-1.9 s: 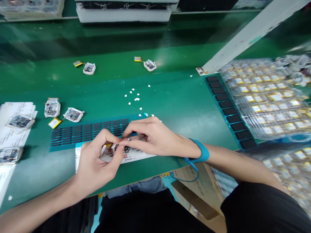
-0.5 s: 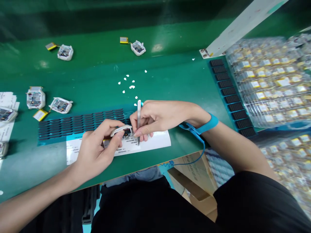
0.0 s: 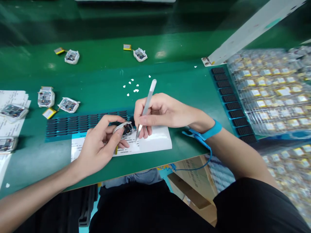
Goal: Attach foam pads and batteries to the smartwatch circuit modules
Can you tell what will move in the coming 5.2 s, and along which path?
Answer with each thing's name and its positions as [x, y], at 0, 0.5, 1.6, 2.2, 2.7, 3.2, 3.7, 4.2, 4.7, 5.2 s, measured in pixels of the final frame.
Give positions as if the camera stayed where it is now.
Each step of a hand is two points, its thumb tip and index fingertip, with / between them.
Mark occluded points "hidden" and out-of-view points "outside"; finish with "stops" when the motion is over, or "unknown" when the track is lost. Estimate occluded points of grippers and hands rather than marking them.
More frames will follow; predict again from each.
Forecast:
metal tweezers: [146, 108] [145, 103] [145, 104] [175, 89] [143, 108] [143, 114] [143, 111] [162, 136] [149, 159] [140, 159]
white smartwatch module with battery: [124, 129] [129, 135] [129, 135] [127, 135] [128, 139] [128, 139] [124, 140] [44, 107] [87, 121] [90, 118]
left hand: [145, 128]/[144, 122] [139, 129]/[149, 125] [145, 132]/[151, 127] [143, 135]/[148, 127] [145, 138]/[150, 136] [145, 136]/[148, 136] [146, 134]/[149, 134] [113, 98]/[118, 98] [133, 112]/[126, 115] [131, 113]/[119, 121]
right hand: [155, 121]/[160, 123] [149, 118]/[153, 121] [148, 120]/[151, 121] [161, 107]/[159, 112] [154, 116]/[156, 116] [153, 118]/[155, 119] [159, 108]/[160, 109] [163, 117]/[152, 115] [149, 140]/[143, 135] [144, 139]/[137, 134]

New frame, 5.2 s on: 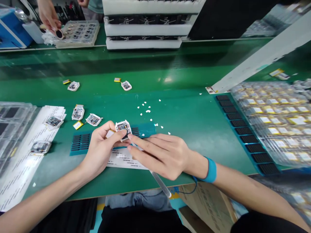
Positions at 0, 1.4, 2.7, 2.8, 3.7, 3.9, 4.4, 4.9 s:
metal tweezers: [153, 172] [160, 167] [152, 160] [152, 160] [141, 156] [139, 155] [144, 156] [143, 159]
white smartwatch module with battery: [123, 130] [80, 88] hidden hidden [75, 112] stops
white smartwatch module with battery: [126, 85] [126, 85] [103, 92] [100, 92] [149, 138] [143, 142] [135, 142] [133, 142]
left hand: [149, 129]/[138, 135] [118, 89]/[115, 83] [133, 89]/[131, 81] [133, 91]/[131, 85] [160, 138]/[161, 130] [154, 138]/[160, 131] [149, 139]/[156, 130] [148, 141]/[156, 131]
right hand: [157, 153]/[152, 148] [170, 144]/[164, 140] [165, 150]/[159, 137] [166, 150]/[160, 136] [170, 144]/[163, 141] [162, 145]/[159, 145] [159, 144]/[157, 140] [167, 144]/[156, 143]

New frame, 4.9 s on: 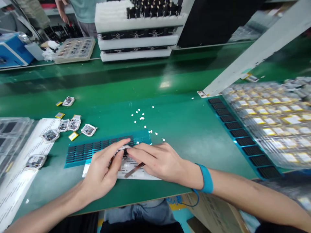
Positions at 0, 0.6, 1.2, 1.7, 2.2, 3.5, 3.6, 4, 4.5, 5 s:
metal tweezers: [137, 168] [146, 164] [146, 167] [149, 129] [144, 170] [144, 180] [140, 175] [141, 168] [157, 134] [154, 134]
white smartwatch module with battery: [124, 153] [122, 157] [123, 162] [123, 156] [127, 160] [130, 163] [130, 165] [131, 164] [134, 172] [135, 165]
left hand: [143, 150]/[150, 139] [146, 150]/[152, 151] [149, 154]/[153, 161] [146, 149]/[146, 149] [147, 153]/[145, 153] [147, 164]/[145, 168] [147, 163]/[145, 168] [150, 162]/[150, 155] [148, 169]/[156, 167] [153, 163]/[158, 161]
right hand: [160, 152]/[150, 151] [160, 150]/[151, 152] [159, 151]/[151, 151] [171, 124]/[158, 116] [160, 151]/[153, 146] [152, 168]/[160, 161] [150, 168]/[157, 160] [153, 161]/[156, 161] [163, 122]/[166, 144] [158, 136]/[166, 146]

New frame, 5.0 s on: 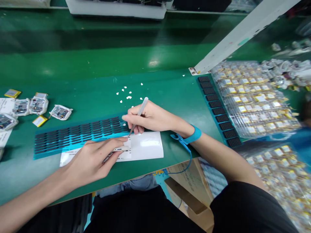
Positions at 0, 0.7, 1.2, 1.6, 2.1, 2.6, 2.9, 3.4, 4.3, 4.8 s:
metal tweezers: [139, 116] [148, 99] [138, 121] [138, 120] [138, 120] [140, 121] [139, 125] [136, 112] [145, 117] [148, 126]
white smartwatch module with battery: [119, 151] [105, 142] [118, 149] [119, 149] [120, 151] [119, 151] [120, 155] [123, 160] [123, 147] [124, 145]
left hand: [140, 146]/[145, 144] [132, 139]/[135, 133] [142, 152]/[147, 141] [143, 153]/[147, 141] [143, 154]/[147, 142] [141, 152]/[148, 142] [136, 149]/[146, 148] [140, 152]/[150, 151] [138, 143]/[147, 138] [137, 142]/[145, 140]
right hand: [144, 118]/[153, 128] [158, 95]/[161, 104] [142, 128]/[149, 129] [140, 128]/[149, 129] [142, 127]/[149, 129] [141, 131]/[147, 131] [141, 133]/[145, 136] [147, 113]/[145, 118] [154, 125]/[151, 128] [154, 130]/[150, 129]

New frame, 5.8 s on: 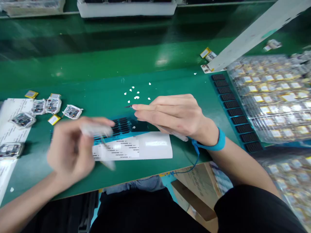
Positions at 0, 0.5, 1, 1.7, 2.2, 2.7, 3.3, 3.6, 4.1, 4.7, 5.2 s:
metal tweezers: [163, 127] [159, 158] [140, 154] [141, 157] [146, 151] [148, 142] [149, 145] [143, 150] [141, 150] [137, 147] [156, 146]
white smartwatch module with battery: [96, 130] [106, 117] [101, 120] [106, 121] [105, 121] [106, 121] [103, 120] [101, 116] [101, 105] [92, 87] [92, 87]
left hand: [123, 125]/[126, 130] [125, 115]/[123, 115] [126, 117]/[118, 123] [130, 119]/[125, 110] [129, 118]/[126, 108] [131, 118]/[125, 108] [132, 121]/[119, 108] [131, 116]/[121, 102] [127, 112]/[125, 111] [131, 116]/[129, 103] [144, 128]/[145, 112]
right hand: [169, 119]/[156, 118] [158, 141]/[149, 135] [148, 141]/[140, 135] [144, 140]/[135, 137] [147, 138]/[137, 133] [149, 136]/[140, 130] [152, 134]/[140, 132] [148, 137]/[138, 136] [146, 141]/[135, 138] [148, 138]/[138, 135] [155, 129]/[142, 122]

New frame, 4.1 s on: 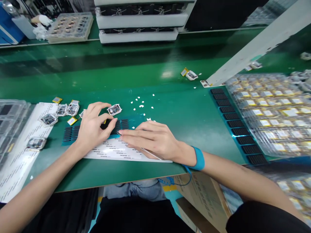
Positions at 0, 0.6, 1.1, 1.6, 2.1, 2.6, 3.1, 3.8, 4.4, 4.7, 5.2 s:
metal tweezers: [146, 149] [142, 146] [159, 146] [155, 117] [163, 101] [170, 87] [177, 73] [138, 110] [140, 146] [143, 153] [140, 152]
white smartwatch module with battery: [114, 109] [109, 95] stops
white smartwatch module with battery: [191, 76] [191, 76] [191, 76] [191, 76] [191, 76] [165, 87] [173, 75] [131, 113] [118, 129] [114, 134] [114, 130]
left hand: [135, 116]/[133, 115] [138, 120]/[137, 109] [148, 132]/[150, 118] [153, 134]/[152, 120] [154, 134]/[151, 126] [151, 135]/[153, 129] [158, 160]/[164, 136] [145, 136]/[144, 109] [137, 130]/[139, 127] [135, 132]/[142, 124] [136, 131]/[143, 121]
right hand: [150, 141]/[141, 138] [152, 139]/[143, 136] [159, 131]/[148, 125] [164, 114]/[167, 114] [146, 90]/[152, 86] [191, 82]/[201, 73] [194, 78]/[202, 77] [154, 111]/[161, 109] [152, 129]/[148, 127] [143, 140]/[146, 130] [146, 133]/[145, 127]

